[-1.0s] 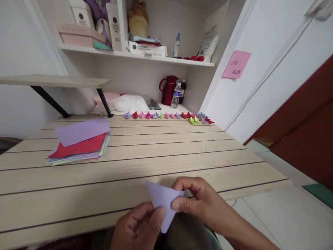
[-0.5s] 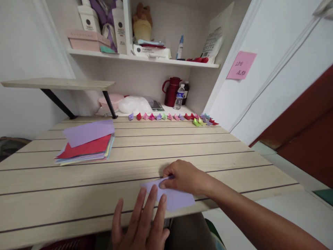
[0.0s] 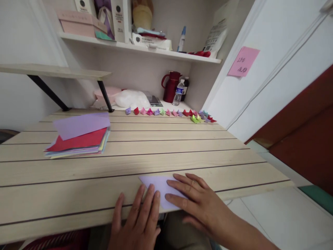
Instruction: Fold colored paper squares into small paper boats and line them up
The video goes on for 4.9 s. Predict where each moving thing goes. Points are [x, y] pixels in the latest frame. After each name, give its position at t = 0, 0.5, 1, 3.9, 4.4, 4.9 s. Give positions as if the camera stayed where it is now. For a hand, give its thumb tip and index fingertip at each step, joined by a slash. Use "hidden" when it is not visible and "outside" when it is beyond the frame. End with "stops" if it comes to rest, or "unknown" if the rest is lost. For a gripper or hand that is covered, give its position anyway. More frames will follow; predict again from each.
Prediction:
folded lavender origami paper: [161, 190] [165, 191] [162, 187] [161, 186] [174, 204] [162, 186]
left hand: [152, 216]/[161, 197] [153, 217]/[163, 198] [158, 215]/[162, 194] [149, 226]/[167, 204] unknown
right hand: [183, 219]/[169, 198] [174, 187]/[178, 192] [168, 182]/[173, 181] [179, 207]/[166, 192] [180, 204]/[181, 200] [169, 184]/[170, 167]

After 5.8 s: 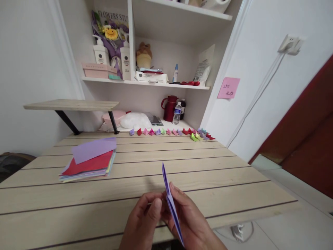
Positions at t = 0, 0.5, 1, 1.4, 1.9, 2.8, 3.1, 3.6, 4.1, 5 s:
folded lavender origami paper: [171, 201] [170, 203] [168, 206] [169, 204] [166, 200] [171, 195] [173, 197] [166, 197] [164, 196] [177, 205]
left hand: [161, 199]/[163, 199] [151, 183]/[153, 182] [160, 182]/[154, 176] [162, 185]/[157, 178] [160, 188]/[158, 178] [171, 194]/[169, 184] [173, 195]/[170, 184] [168, 195]/[166, 188] [158, 202]/[160, 202] [163, 209]/[166, 198]
right hand: [169, 184]/[169, 193] [167, 184]/[167, 191] [165, 186]/[165, 193] [165, 185]/[164, 192] [168, 181]/[169, 189] [171, 179]/[169, 184] [171, 180]/[168, 184] [169, 179]/[170, 189] [171, 209]/[174, 180] [177, 207]/[178, 202]

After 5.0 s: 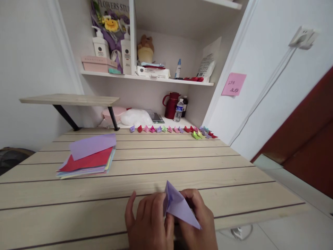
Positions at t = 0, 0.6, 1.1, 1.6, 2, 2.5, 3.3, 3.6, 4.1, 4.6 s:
folded lavender origami paper: [178, 206] [192, 210] [183, 216] [186, 217] [183, 225] [169, 213] [173, 219] [176, 220] [177, 219] [177, 223]
left hand: [163, 209]/[167, 198] [178, 222]/[183, 214] [165, 192]/[167, 206] [165, 192]/[171, 204] [163, 192]/[164, 213] [156, 199]/[157, 187] [157, 216]/[163, 202] [155, 218]/[166, 203] [154, 219]/[173, 203] [160, 222]/[174, 210]
right hand: [178, 207]/[179, 202] [179, 201]/[177, 200] [172, 202]/[178, 213] [173, 200]/[174, 200] [175, 205]/[176, 208] [173, 209]/[171, 206] [181, 218]/[168, 190] [189, 213]/[177, 210] [192, 223]/[178, 208] [181, 218]/[170, 201]

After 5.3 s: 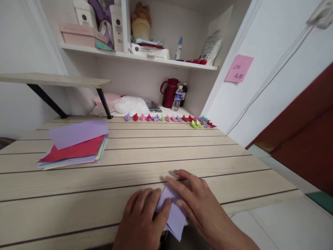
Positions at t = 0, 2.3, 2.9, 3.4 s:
folded lavender origami paper: [172, 211] [167, 198] [161, 196] [159, 199]
left hand: [160, 214]/[170, 202] [152, 233]/[172, 207] [170, 232]/[172, 209] [165, 241]/[169, 218]
right hand: [178, 199]/[166, 182] [179, 233]/[170, 190] [168, 197]/[154, 197] [160, 209]/[148, 199]

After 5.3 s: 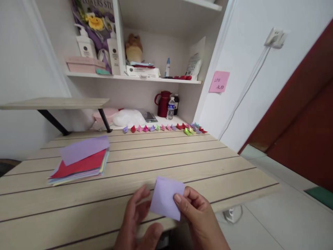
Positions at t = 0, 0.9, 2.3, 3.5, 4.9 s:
folded lavender origami paper: [168, 198] [158, 212] [161, 218] [161, 212] [161, 216]
right hand: [175, 196]/[181, 206] [173, 242]/[161, 215] [170, 224]/[163, 206] [174, 207]/[164, 198] [170, 226]/[164, 208]

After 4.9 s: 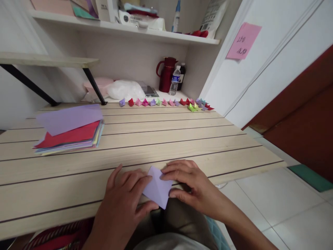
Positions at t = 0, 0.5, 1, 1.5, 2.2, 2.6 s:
left hand: [151, 201]/[152, 180] [147, 199]/[151, 181] [146, 191]/[150, 182] [148, 190]/[150, 182] [151, 196]/[150, 181] [149, 196]/[148, 183]
right hand: [168, 196]/[162, 181] [166, 194]/[162, 182] [166, 195]/[162, 182] [166, 189]/[163, 181] [165, 187]/[162, 181] [167, 185]/[163, 181]

